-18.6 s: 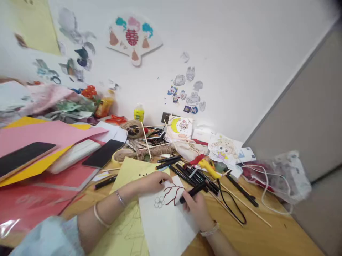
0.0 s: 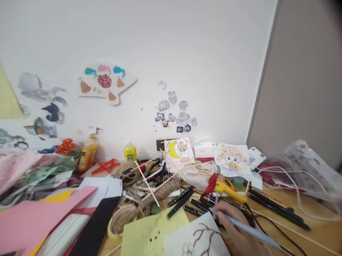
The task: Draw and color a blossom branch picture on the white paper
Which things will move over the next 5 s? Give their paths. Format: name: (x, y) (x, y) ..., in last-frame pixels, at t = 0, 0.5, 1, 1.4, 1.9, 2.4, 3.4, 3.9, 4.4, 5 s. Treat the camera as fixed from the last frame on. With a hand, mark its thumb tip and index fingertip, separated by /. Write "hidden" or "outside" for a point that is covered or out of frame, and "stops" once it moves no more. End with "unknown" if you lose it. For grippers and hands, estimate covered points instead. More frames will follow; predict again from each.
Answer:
white paper with blossom branch drawing: (197, 245) outside outside outside stops
light blue pen: (245, 228) (238, 230) (230, 236) (227, 229) (219, 229) (219, 231) stops
right hand: (221, 213)/(216, 216) (209, 219)/(211, 219) (207, 227)/(205, 224) (205, 232)/(208, 235) (200, 230)/(212, 242) (199, 233)/(210, 245) (199, 235)/(209, 247) (199, 233)/(211, 244) (199, 231)/(212, 242) (200, 234)/(209, 247)

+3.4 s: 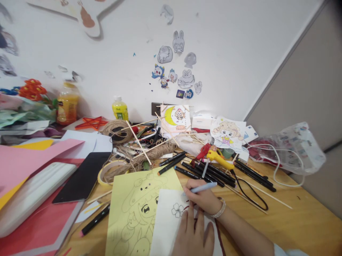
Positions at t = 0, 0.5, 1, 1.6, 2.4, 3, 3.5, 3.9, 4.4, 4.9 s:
left hand: (209, 231)/(209, 222) (207, 233)/(209, 221) (207, 231)/(208, 221) (209, 230)/(209, 222) (176, 195)/(175, 193) stops

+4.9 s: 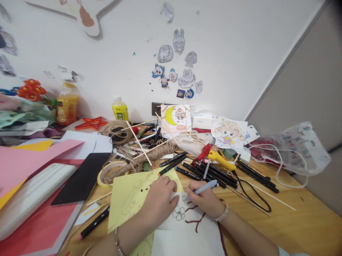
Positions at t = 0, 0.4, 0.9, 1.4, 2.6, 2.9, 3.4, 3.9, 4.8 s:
right hand: (188, 188)/(198, 194) (187, 187)/(197, 194) (186, 189)/(195, 197) (185, 192)/(194, 198) (183, 194)/(192, 201) (183, 194)/(192, 201) (183, 194)/(193, 200) stops

